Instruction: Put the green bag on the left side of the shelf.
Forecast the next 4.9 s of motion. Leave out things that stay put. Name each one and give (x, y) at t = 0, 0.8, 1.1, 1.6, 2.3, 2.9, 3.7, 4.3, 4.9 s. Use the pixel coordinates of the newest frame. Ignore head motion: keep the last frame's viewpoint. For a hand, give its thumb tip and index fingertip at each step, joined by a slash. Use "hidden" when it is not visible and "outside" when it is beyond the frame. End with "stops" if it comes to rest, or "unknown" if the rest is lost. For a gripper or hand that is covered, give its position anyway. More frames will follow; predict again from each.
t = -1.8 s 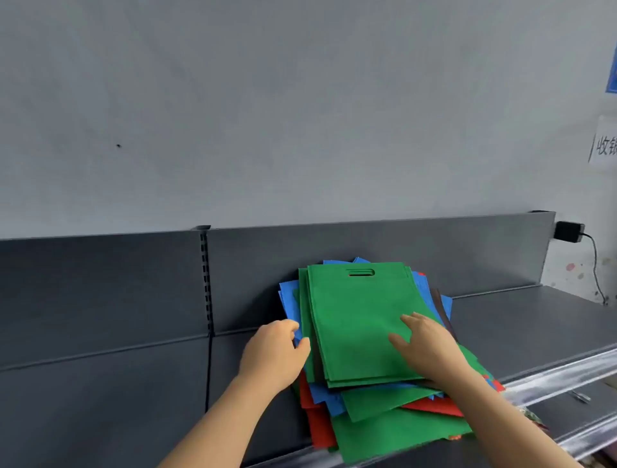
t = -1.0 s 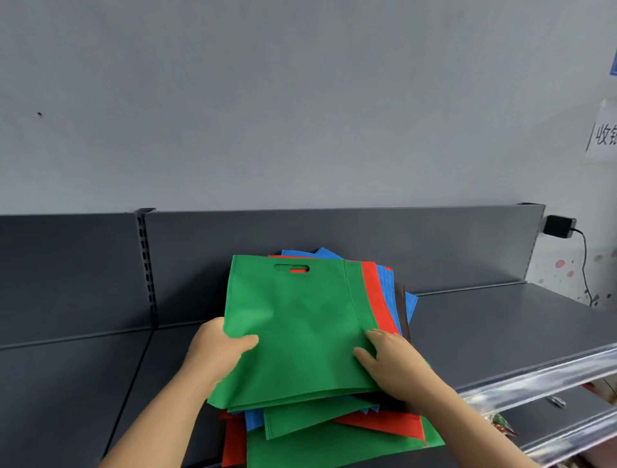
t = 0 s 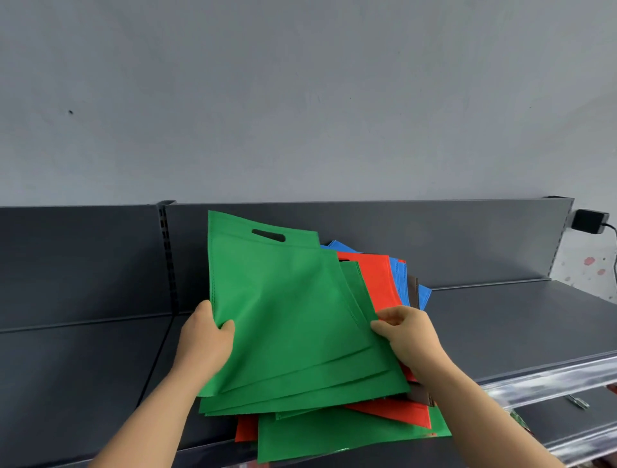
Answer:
stack of green bags: (286, 314) (291, 330) (275, 315) (113, 333) outside outside outside outside outside
left hand: (231, 316)/(228, 316) (239, 334)/(227, 316) (218, 328)/(208, 289) (29, 358)/(23, 310) outside outside outside outside outside
right hand: (372, 323)/(375, 318) (348, 325)/(356, 295) (338, 315)/(338, 279) (192, 321)/(207, 280) outside outside outside outside outside

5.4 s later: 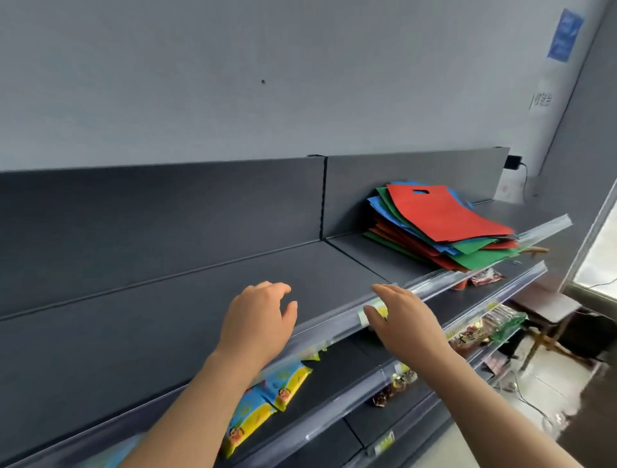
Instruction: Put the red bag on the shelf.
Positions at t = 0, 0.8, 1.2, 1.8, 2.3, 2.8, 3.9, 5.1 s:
stack of red bags: (442, 212) (442, 212) (438, 219) (429, 228) (431, 230) (431, 232) (259, 286) (89, 347)
left hand: (293, 293)/(290, 277) (426, 224)/(420, 220) (434, 221)/(426, 223) (431, 227)/(419, 224) (430, 227)/(425, 227) (427, 230)/(412, 222) (224, 301)/(205, 292) outside
right hand: (365, 300)/(371, 276) (478, 232)/(480, 224) (476, 227)/(478, 233) (485, 230)/(480, 226) (483, 223)/(477, 217) (476, 221)/(473, 206) (310, 266)/(305, 254) (135, 331)/(151, 308)

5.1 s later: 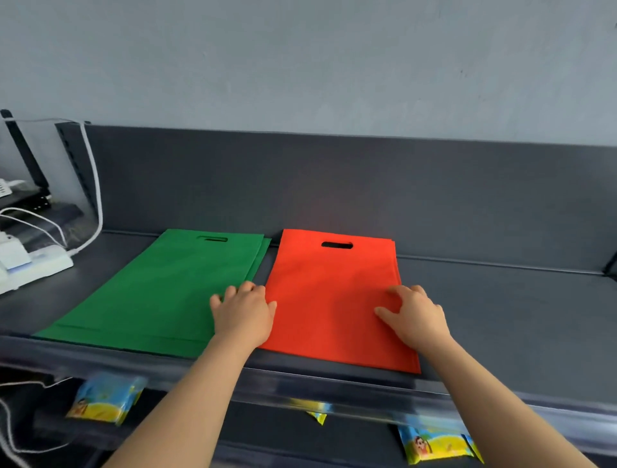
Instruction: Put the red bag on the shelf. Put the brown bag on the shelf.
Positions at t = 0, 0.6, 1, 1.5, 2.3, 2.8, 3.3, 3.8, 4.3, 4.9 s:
stack of red bags: (335, 297) (315, 299) (305, 292) stops
brown bag: hidden hidden hidden hidden hidden outside outside outside outside (599, 332)
left hand: (276, 295)/(263, 283) (255, 290)/(246, 283) (351, 283)/(345, 268) (594, 320)/(572, 304) outside outside outside outside outside (488, 330)/(460, 302)
right hand: (376, 303)/(388, 285) (359, 301)/(372, 289) (427, 298)/(440, 280) outside outside outside outside outside outside outside

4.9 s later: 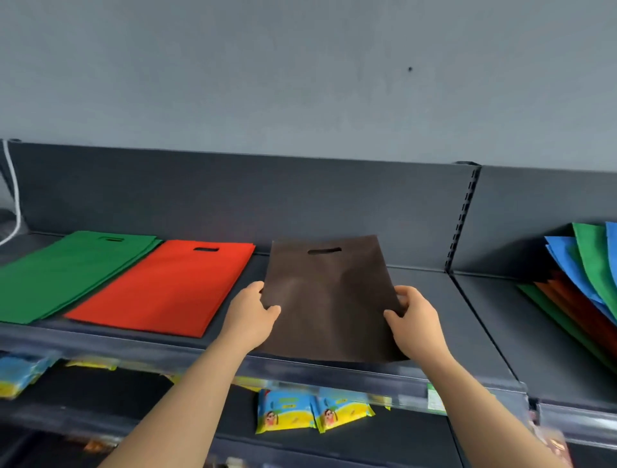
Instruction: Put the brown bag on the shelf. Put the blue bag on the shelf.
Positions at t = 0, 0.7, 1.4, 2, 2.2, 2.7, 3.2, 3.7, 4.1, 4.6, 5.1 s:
brown bag: (330, 299) (300, 301) (420, 271) stops
stack of blue bags: (612, 251) (612, 251) (612, 251) (612, 251) outside outside outside (605, 294) (471, 302) (441, 316) (468, 323)
left hand: (277, 304)/(269, 284) (248, 303)/(249, 287) (431, 298)/(425, 281) outside outside outside outside (523, 285)/(515, 287) (412, 306)/(406, 303) (391, 319)/(374, 302) (440, 306)/(421, 280)
right hand: (389, 311)/(392, 289) (346, 314)/(361, 306) (501, 312)/(508, 292) outside outside outside outside outside (541, 322)/(526, 305) (502, 348)/(502, 330) (546, 332)/(554, 305)

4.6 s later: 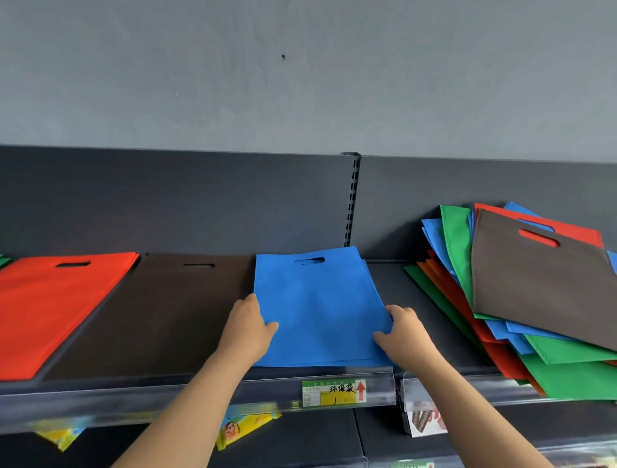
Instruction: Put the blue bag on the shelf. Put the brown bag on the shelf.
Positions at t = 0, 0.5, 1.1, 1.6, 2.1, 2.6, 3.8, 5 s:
brown bag: (545, 280) (545, 280) (545, 280) (514, 291) (515, 297) (504, 294) (207, 289) (162, 308)
red bag: (574, 232) (574, 232) (574, 232) (574, 232) (574, 232) (554, 255) (279, 226) outside
left hand: (274, 318)/(259, 303) (317, 299)/(302, 274) (497, 284)/(472, 271) (484, 282)/(455, 267) (493, 286)/(472, 273) (472, 285)/(460, 266) (131, 303)/(89, 337) outside
right hand: (377, 331)/(380, 313) (407, 310)/(416, 283) (589, 310)/(613, 328) (604, 306)/outside (603, 312)/outside (588, 309)/(596, 300) (294, 292)/(290, 290) (212, 309)/(216, 296)

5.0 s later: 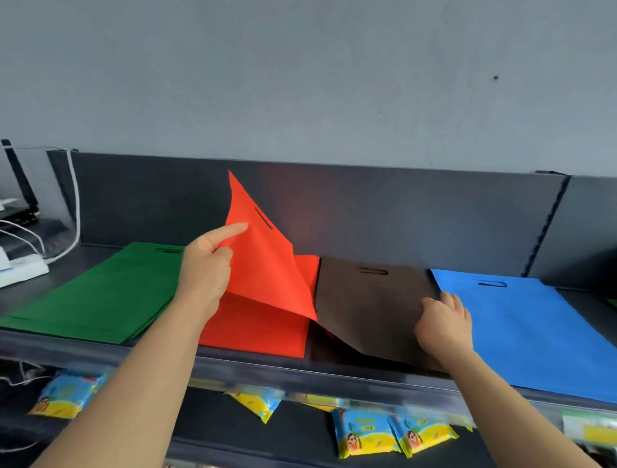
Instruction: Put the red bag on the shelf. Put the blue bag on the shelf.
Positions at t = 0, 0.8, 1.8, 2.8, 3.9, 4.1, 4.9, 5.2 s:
red bag: (265, 261) (184, 243) (226, 295) (257, 301) hidden hidden hidden hidden
left hand: (226, 255)/(247, 223) (180, 213)/(179, 201) (198, 303)/(192, 287) (435, 323)/(429, 302) outside outside outside outside
right hand: (428, 318)/(422, 306) (280, 272)/(282, 265) (292, 313)/(301, 319) (515, 351)/(519, 327) outside outside outside outside

